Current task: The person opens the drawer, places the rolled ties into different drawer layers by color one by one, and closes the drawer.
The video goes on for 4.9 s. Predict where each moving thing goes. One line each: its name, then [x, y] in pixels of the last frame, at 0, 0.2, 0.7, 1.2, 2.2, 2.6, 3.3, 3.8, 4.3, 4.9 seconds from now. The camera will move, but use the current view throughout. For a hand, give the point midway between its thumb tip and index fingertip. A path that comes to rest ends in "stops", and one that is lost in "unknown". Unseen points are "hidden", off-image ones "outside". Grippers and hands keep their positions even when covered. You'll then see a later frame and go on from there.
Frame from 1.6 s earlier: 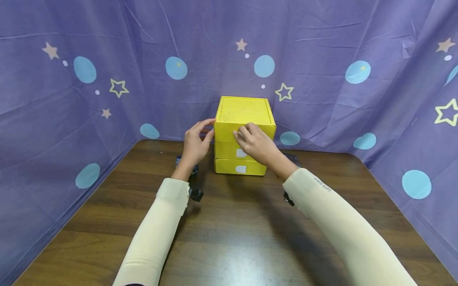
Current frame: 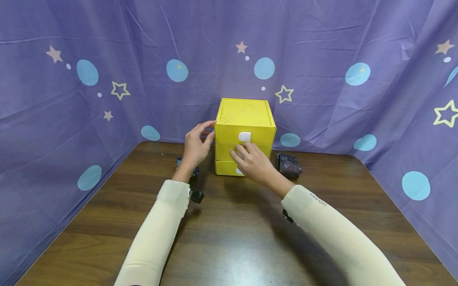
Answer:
right hand: [229, 154] [229, 156] [232, 155] [233, 155] [233, 157] [233, 159] [234, 163] [234, 164] [234, 166] [234, 168]

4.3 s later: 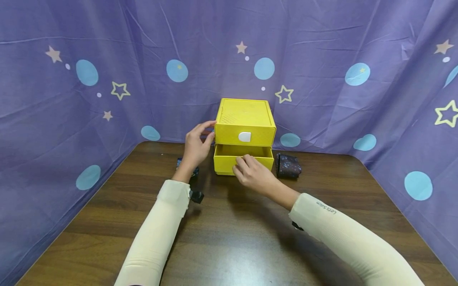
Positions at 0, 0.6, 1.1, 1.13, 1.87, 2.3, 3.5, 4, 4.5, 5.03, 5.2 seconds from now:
yellow drawer with white tab: [243, 160] [243, 161] [243, 162] [243, 162] [244, 164] [243, 165] [243, 169] [244, 170] [244, 172] stops
right hand: [234, 166] [234, 167] [234, 171] [234, 171] [234, 175] [233, 177] [233, 183] [233, 184] [233, 187] [233, 191] [233, 191]

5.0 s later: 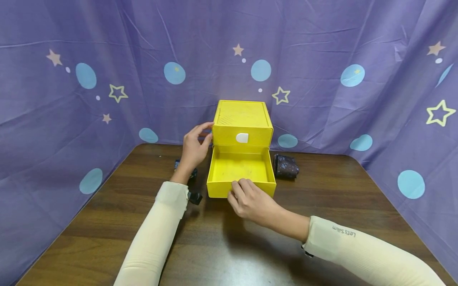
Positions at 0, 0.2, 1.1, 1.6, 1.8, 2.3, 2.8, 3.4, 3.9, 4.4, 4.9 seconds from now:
right hand: [231, 191] [231, 192] [230, 199] [230, 202] [229, 202] [229, 203] [228, 206] [245, 178] [274, 157] [280, 155] [278, 162]

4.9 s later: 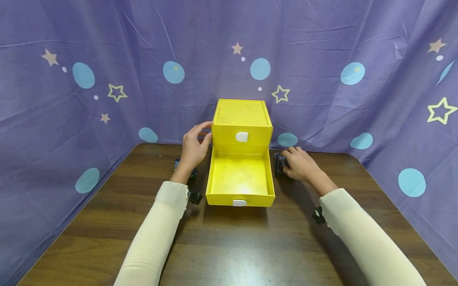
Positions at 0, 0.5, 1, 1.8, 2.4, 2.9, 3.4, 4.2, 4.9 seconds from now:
dark brown patterned rolled tie: [285, 165] [284, 165] [284, 165] [288, 163] [293, 152] [290, 151] [287, 153] [284, 152] [262, 152]
right hand: [278, 161] [277, 167] [278, 169] [283, 163] [289, 155] [288, 153] [283, 155] [281, 151] [261, 152]

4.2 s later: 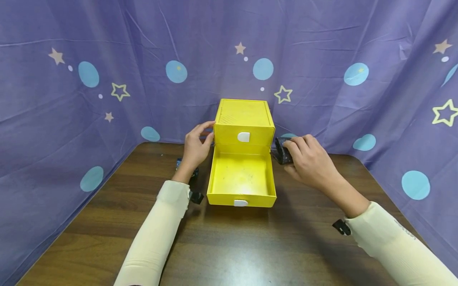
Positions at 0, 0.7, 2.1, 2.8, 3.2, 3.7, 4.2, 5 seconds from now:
dark brown patterned rolled tie: [286, 152] [264, 152] [241, 164] [242, 166] stops
right hand: [282, 151] [263, 152] [236, 167] [234, 173] [232, 177] [233, 178] [232, 179] [226, 197]

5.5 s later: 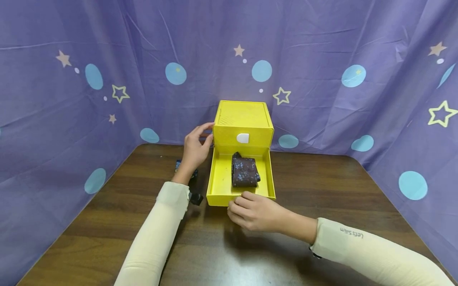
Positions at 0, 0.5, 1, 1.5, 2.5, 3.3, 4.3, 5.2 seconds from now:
yellow drawer with white tab: [241, 180] [241, 181] [242, 180] [242, 179] [241, 177] [242, 174] [242, 171] [243, 168]
right hand: [227, 212] [227, 210] [229, 208] [230, 208] [229, 204] [227, 199] [229, 193] [230, 187]

